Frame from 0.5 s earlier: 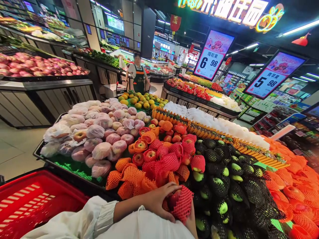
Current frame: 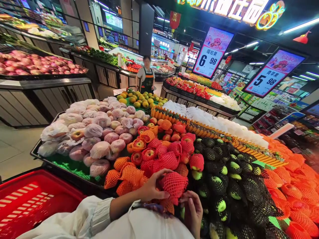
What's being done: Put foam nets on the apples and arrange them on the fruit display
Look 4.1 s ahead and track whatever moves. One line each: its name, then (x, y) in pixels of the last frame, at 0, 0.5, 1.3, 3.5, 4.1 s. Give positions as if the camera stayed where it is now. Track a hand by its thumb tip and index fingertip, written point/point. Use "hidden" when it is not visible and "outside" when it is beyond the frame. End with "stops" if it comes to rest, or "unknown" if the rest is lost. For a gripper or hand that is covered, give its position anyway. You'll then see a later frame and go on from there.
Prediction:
red foam net: (174, 186) (176, 197) (161, 128) hidden hidden
red apple: (169, 185) (172, 196) (159, 128) hidden hidden
red-yellow apple: hidden hidden hidden (171, 133) (173, 182)
left hand: (169, 200)/(174, 175) (168, 220)/(177, 183) (163, 135)/(158, 121) (172, 136)/(169, 131) (173, 184)/(173, 174)

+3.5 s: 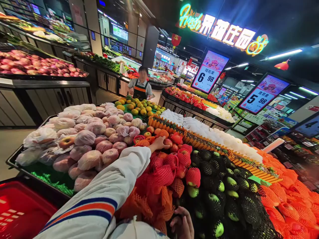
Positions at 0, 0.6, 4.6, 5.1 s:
red-yellow apple: (167, 143) (168, 202) (168, 212) (167, 206)
red foam net: hidden hidden (171, 213) (169, 206)
left hand: (169, 147)/(166, 141) (168, 205)/(169, 191) (166, 197)/(174, 200) unknown

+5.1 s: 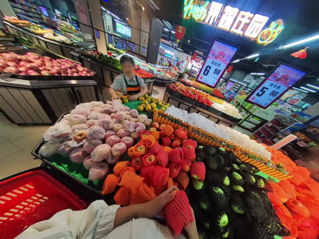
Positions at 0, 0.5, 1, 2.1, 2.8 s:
red-yellow apple: (173, 196) (172, 191) (164, 137) hidden hidden
red foam net: (175, 196) (174, 192) (164, 139) hidden hidden

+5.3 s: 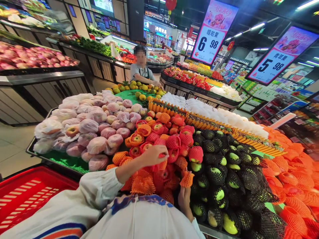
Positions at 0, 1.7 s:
left hand: (168, 155)/(166, 158) (158, 158)/(169, 167)

